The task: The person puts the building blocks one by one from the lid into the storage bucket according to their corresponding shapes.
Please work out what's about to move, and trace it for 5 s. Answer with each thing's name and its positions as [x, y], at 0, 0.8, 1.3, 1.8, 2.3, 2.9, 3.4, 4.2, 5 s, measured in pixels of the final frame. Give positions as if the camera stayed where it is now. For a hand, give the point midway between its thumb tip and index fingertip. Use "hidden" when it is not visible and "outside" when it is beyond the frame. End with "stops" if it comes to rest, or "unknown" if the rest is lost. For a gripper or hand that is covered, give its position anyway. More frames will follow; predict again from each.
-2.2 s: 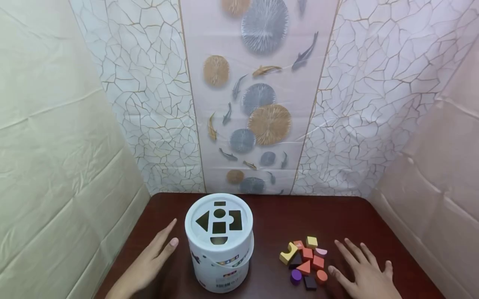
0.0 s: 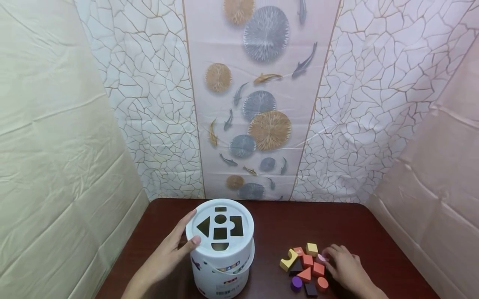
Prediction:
pink semicircle block: [321, 259] [314, 247] [294, 245] [270, 243] [252, 241] [231, 239] [221, 243] hidden hidden
right hand: [326, 260] [318, 248] [301, 246] [277, 242] [258, 240] [239, 239] [229, 241] [227, 242] [243, 239]

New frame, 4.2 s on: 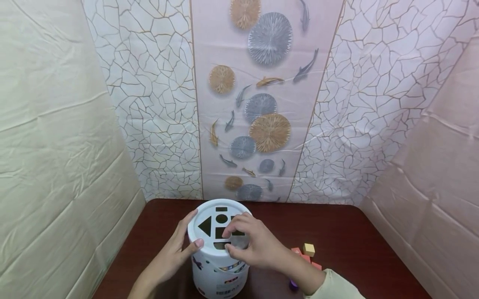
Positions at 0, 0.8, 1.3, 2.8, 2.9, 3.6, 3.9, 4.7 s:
orange-red cube block: [317, 267] [317, 267] [317, 267] [317, 267] [317, 267] [318, 268] [319, 263] [313, 247]
right hand: [230, 241] [246, 238] [273, 236] [316, 262] [316, 264] [316, 267] [318, 262] [312, 245]

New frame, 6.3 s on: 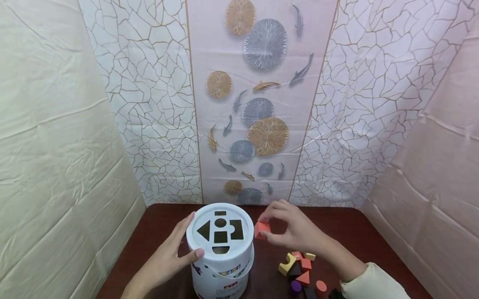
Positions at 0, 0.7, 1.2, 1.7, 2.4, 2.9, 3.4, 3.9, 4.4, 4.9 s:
orange-red cube block: [262, 230] [246, 229] [235, 230] [224, 234] [221, 234] hidden hidden hidden hidden hidden
right hand: [265, 228] [249, 226] [239, 228] [228, 231] [224, 232] [224, 233] [228, 232] [244, 231] [262, 231] [279, 235]

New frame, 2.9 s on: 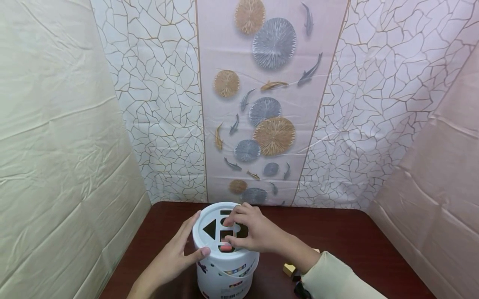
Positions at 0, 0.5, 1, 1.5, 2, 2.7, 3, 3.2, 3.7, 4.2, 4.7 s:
right hand: [230, 232] [234, 231] [251, 231] [268, 231] [285, 236] [304, 245] [310, 250] [313, 256] [314, 266] [314, 266] [316, 261]

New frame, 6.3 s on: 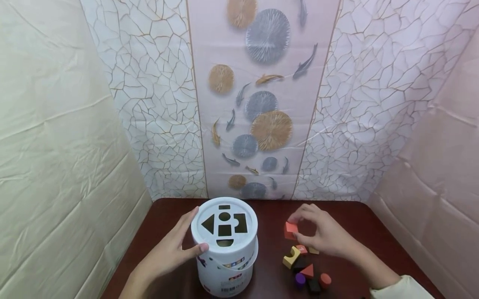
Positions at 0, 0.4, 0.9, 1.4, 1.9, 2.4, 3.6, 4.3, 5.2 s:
orange-red cube block: [291, 231] [283, 227] [273, 222] [261, 221] [249, 223] [235, 225] hidden hidden hidden
right hand: [295, 229] [288, 225] [279, 220] [267, 218] [255, 221] [241, 223] [230, 225] [237, 225] [261, 224]

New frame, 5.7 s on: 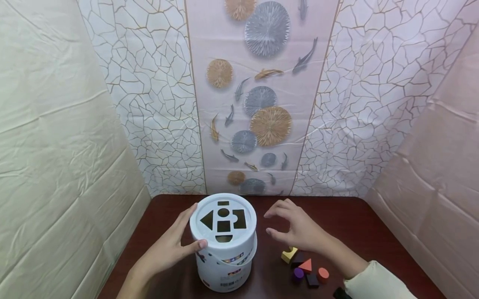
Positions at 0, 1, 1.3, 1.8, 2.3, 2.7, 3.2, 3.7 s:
right hand: [270, 224] [297, 245] [305, 254] [309, 262] [312, 264] stops

